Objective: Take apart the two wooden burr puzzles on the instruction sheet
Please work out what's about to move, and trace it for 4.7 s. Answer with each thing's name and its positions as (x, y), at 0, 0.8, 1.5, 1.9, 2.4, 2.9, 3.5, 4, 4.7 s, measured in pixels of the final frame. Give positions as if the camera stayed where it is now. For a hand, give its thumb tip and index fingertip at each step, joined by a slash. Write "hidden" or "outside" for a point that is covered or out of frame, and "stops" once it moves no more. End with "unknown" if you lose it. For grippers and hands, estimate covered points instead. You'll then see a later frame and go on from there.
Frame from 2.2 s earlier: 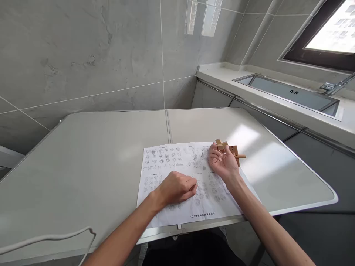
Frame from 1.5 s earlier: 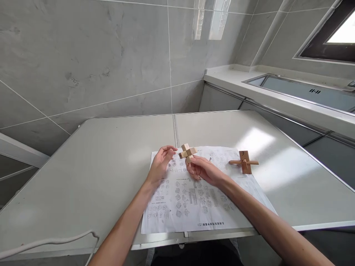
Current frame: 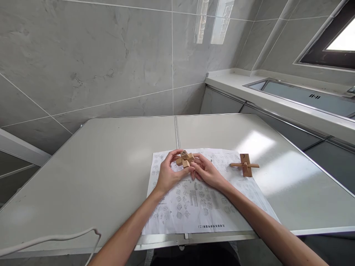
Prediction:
left hand: (194, 168)/(184, 152) (196, 168)/(186, 154) (197, 171)/(187, 156) (199, 171)/(188, 156) (197, 171)/(188, 159) (181, 162)/(174, 153) (181, 158)/(184, 159) (186, 161)/(184, 161) (184, 160)/(182, 163)

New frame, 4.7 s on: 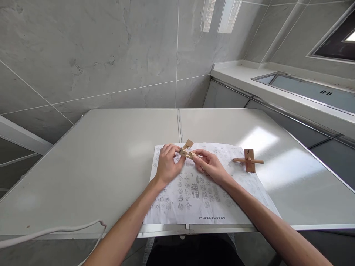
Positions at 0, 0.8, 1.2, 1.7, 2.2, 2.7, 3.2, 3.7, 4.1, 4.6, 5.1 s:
small light wooden burr puzzle: (186, 150) (187, 154) (186, 155) (184, 157) (178, 154) (168, 149) (163, 149) stops
brown flat wooden cross puzzle: (249, 160) (249, 160) (249, 160) (249, 160) (249, 160) (249, 160) (249, 160) (253, 157) (247, 156) (211, 179) (206, 177)
left hand: (186, 153)/(184, 155) (186, 158)/(182, 162) (188, 162)/(180, 143) (190, 165)/(188, 148) (181, 155)/(183, 146) (174, 148)/(171, 139) (190, 161)/(192, 163) (193, 166)/(193, 169) (193, 166)/(194, 170) (209, 204)/(212, 159) (211, 202)/(210, 165)
right hand: (194, 156)/(191, 156) (195, 158)/(199, 160) (193, 159)/(199, 160) (190, 161)/(188, 160) (193, 159)/(189, 156) (194, 156)/(191, 155) (220, 146)/(219, 155) (253, 157)/(249, 157) (248, 158)/(250, 165) (217, 181)/(231, 196) (215, 176)/(222, 193)

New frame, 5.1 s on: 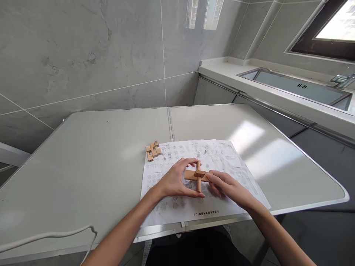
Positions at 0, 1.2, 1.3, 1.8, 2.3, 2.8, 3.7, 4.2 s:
brown flat wooden cross puzzle: (199, 175) (199, 174) (199, 174) (190, 160) (186, 156) (187, 156) (197, 165) (197, 165)
flat wooden slat with C-shaped notch: hidden hidden hidden (207, 161) (204, 165) (197, 174) (196, 177) (196, 180)
left hand: (204, 199)/(202, 163) (206, 198)/(203, 164) (205, 198)/(201, 160) (192, 165)/(193, 153) (179, 153)/(195, 156) (180, 154)/(196, 155) (196, 176)/(201, 163) (196, 164)/(205, 164)
right hand: (206, 174)/(215, 189) (209, 169)/(206, 174) (212, 168)/(208, 172) (217, 163)/(215, 169) (208, 165)/(211, 172) (199, 172)/(205, 180) (199, 171)/(190, 161) (198, 169)/(192, 165)

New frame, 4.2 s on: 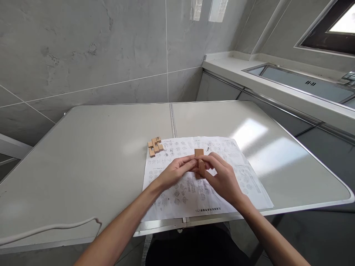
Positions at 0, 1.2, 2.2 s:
brown flat wooden cross puzzle: (199, 161) (206, 162) (196, 168)
left hand: (198, 160)/(208, 161) (188, 159)/(184, 168) (204, 180)/(201, 159)
right hand: (201, 165)/(195, 161) (204, 164)/(207, 167) (199, 164)/(198, 162)

